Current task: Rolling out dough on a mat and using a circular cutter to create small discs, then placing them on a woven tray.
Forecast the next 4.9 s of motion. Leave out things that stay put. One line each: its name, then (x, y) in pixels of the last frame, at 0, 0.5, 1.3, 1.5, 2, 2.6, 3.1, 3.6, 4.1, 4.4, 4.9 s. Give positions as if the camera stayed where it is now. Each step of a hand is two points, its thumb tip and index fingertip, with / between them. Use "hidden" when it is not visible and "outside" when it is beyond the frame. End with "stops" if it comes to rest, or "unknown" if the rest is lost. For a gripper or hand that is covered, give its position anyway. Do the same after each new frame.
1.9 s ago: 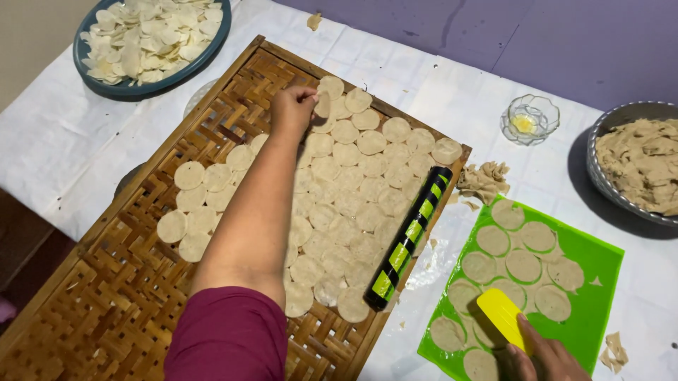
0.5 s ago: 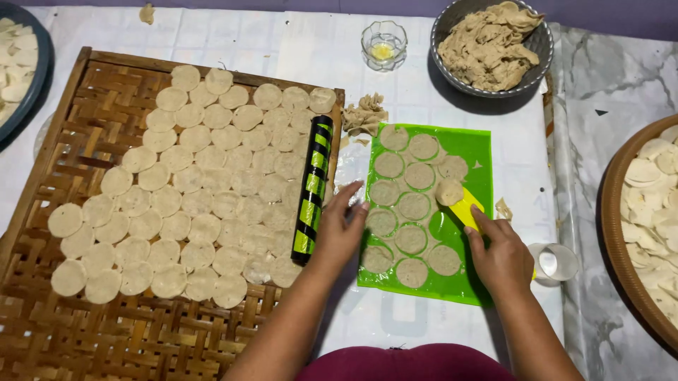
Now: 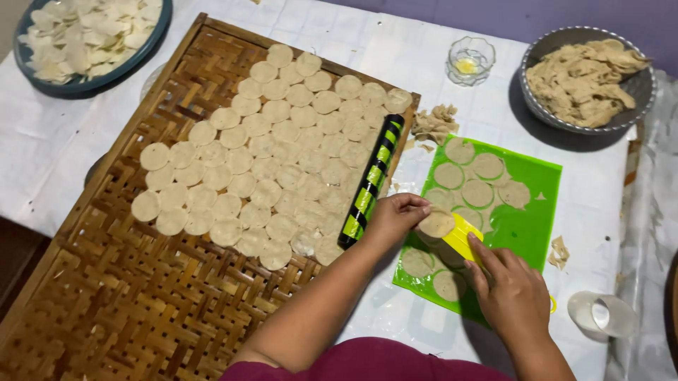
yellow spatula: (464, 237) (469, 231) (487, 234) (537, 225) (521, 226) (480, 232) (438, 221) (456, 223) (480, 217) (531, 249) (513, 318)
round dough disc: (435, 223) (224, 108) (223, 89) (216, 94) stops
round dough disc: (514, 194) (514, 194) (514, 194) (514, 194) (514, 194) (453, 213) (345, 172) (202, 107) (193, 109) stops
left hand: (426, 212)/(428, 209) (220, 106)/(219, 103) (201, 81)/(199, 81) (198, 85)/(170, 67) (327, 167)/(314, 138) (421, 198)/(430, 199) (344, 168)/(347, 162) (191, 103)/(191, 99) (176, 108)/(174, 111) (221, 116)/(199, 96) (314, 211)/(307, 185)
right hand: (471, 264)/(473, 238) (478, 260)/(481, 236) (496, 264)/(504, 240) (538, 253)/(552, 235) (520, 245)/(528, 234) (486, 261)/(487, 233) (453, 250)/(450, 221) (466, 252)/(468, 225) (488, 248)/(494, 225) (538, 279)/(549, 259) (534, 348)/(530, 328)

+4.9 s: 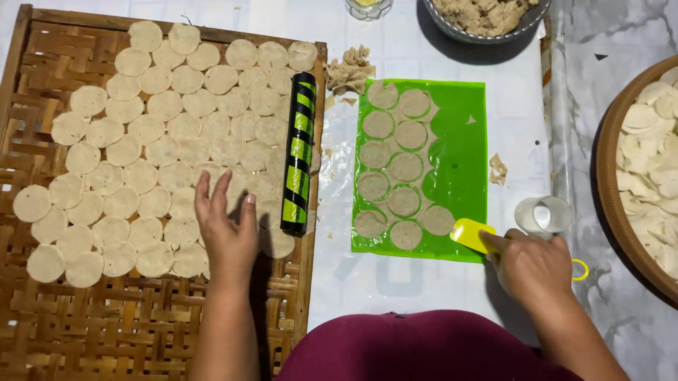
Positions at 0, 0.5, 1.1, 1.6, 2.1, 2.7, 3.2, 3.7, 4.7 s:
yellow spatula: (472, 235) (459, 233) (400, 226) (402, 212) (407, 206) (464, 210) (447, 190) (446, 163) (483, 126)
round dough disc: (436, 220) (430, 224) (338, 216) (55, 164) (54, 151) (49, 163) stops
ragged dough scrap: hidden hidden hidden hidden hidden (428, 166) (433, 185) (440, 177) (508, 181)
left hand: (249, 198)/(231, 173) (378, 226)/(379, 207) (327, 219)/(328, 211) (32, 163)/(28, 157) (23, 150)/(27, 144) (164, 167)/(133, 139) (366, 264)/(374, 242) (387, 267)/(393, 266) (391, 271)/(395, 270)
right hand: (495, 255)/(489, 239) (472, 259)/(465, 235) (424, 251)/(414, 223) (424, 232)/(414, 210) (428, 230)/(420, 204) (480, 233)/(481, 212) (456, 213)/(457, 196) (448, 183)/(450, 165) (497, 127)/(479, 135)

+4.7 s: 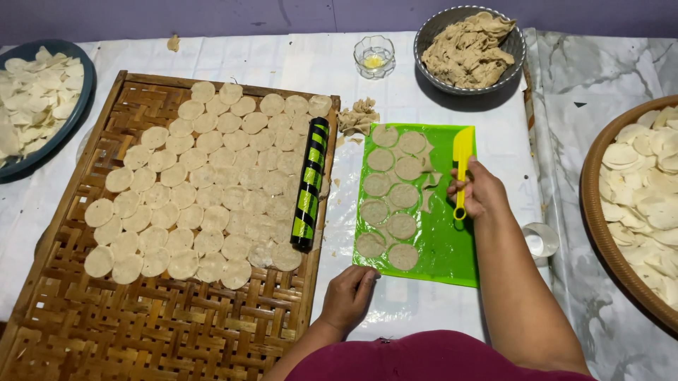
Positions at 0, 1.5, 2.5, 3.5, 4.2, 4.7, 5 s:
yellow spatula: (463, 157) (465, 148) (429, 185) (357, 215) (318, 207) (333, 205) (354, 207)
round dough disc: (408, 168) (408, 168) (408, 168) (336, 212) (301, 210) (174, 185) (72, 191)
thin dough trimming strip: (427, 153) (453, 139) (457, 142) stops
left hand: (372, 275)/(377, 277) (371, 274)/(376, 275) (370, 274)/(374, 274) (318, 214)/(318, 211) (275, 205)/(289, 212) (157, 191)/(157, 184) (58, 189)/(55, 183)
right hand: (474, 158)/(461, 165) (469, 170)/(474, 165) (441, 196)/(445, 195) (371, 234)/(363, 207) (336, 222)/(324, 194) (350, 224)/(343, 196) (369, 228)/(366, 201)

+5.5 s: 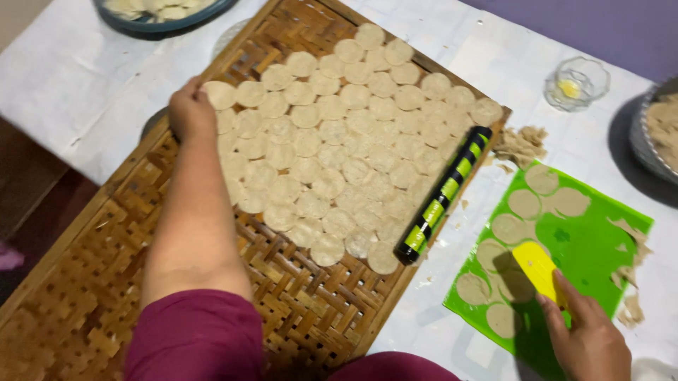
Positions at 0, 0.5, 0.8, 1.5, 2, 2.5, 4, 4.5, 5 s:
yellow spatula: (539, 270) (569, 296) (559, 289) (542, 298) (506, 282) (505, 282) (590, 222) (539, 237) (538, 214)
round dough disc: (531, 255) (531, 255) (531, 255) (486, 261) (396, 223) (210, 130) (180, 115) stops
round dough disc: (571, 202) (571, 202) (571, 202) (571, 202) (571, 202) (571, 202) (570, 204) (498, 216) (384, 95)
left hand: (199, 94)/(199, 80) (289, 141)/(284, 114) (396, 222)/(391, 194) (475, 255)/(484, 261) (406, 232)/(405, 223) (196, 127)/(198, 121) (422, 207)/(419, 176) (487, 205)/(487, 200) (376, 93)/(380, 88)
right hand: (545, 305)/(560, 279) (577, 325)/(590, 308) (567, 314)/(568, 300) (547, 333)/(551, 298) (524, 317)/(526, 284) (518, 316)/(521, 284) (592, 243)/(599, 232) (540, 269)/(546, 239) (541, 249)/(557, 223)

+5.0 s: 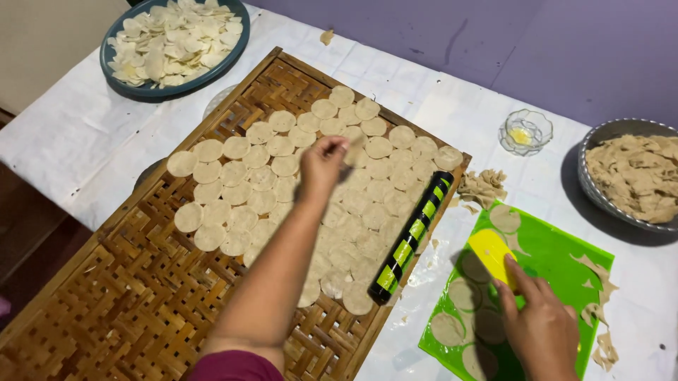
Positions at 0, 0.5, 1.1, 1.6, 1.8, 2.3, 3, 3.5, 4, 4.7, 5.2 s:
yellow spatula: (494, 255) (521, 264) (567, 272) (527, 259) (535, 265) (521, 287) (566, 319) (544, 358) (585, 329) hidden hidden
round dough disc: (353, 149) (293, 107) (287, 107) stops
round dough disc: (474, 266) (474, 266) (474, 266) (474, 266) (474, 266) (474, 266) (537, 289) (491, 322) (433, 258) (266, 103) (308, 76)
crumpled dough scrap: hidden hidden hidden (496, 272) (496, 272) (501, 272) (551, 287) (520, 319) (558, 303) hidden hidden
left hand: (344, 148)/(347, 144) (288, 97)/(290, 99) (286, 91)/(273, 69) (393, 214)/(393, 192) (428, 301)/(440, 284) (437, 351)/(446, 329) (442, 354)/(445, 330) (478, 309)/(493, 314) (434, 260)/(435, 250) (262, 90)/(262, 89) (301, 62)/(304, 61)
right hand: (498, 288)/(511, 263) (525, 294)/(537, 273) (567, 298)/(585, 284) (531, 284)/(537, 268) (535, 288)/(544, 272) (522, 310)/(530, 294) (568, 346)/(579, 328) outside/(557, 355) (596, 370)/(612, 337) unknown

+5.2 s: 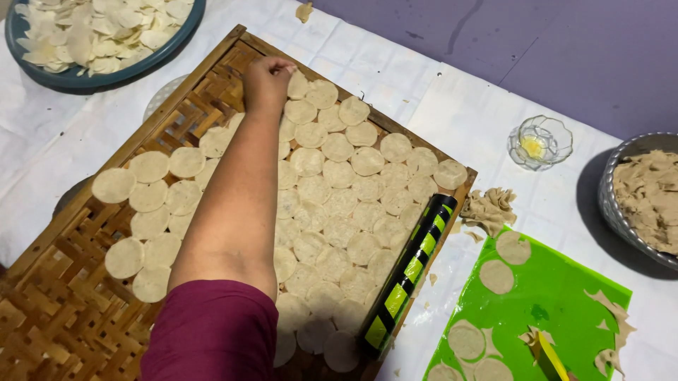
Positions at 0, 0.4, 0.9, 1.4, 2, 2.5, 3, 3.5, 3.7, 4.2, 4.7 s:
round dough disc: (297, 85) (285, 100) stops
round dough disc: (492, 371) (492, 371) (492, 371) (492, 371) outside outside outside outside outside outside (252, 202)
left hand: (290, 71)/(293, 70) (268, 72)/(251, 48) (384, 251)/(386, 216) outside outside outside outside outside outside outside (243, 240)/(241, 228)

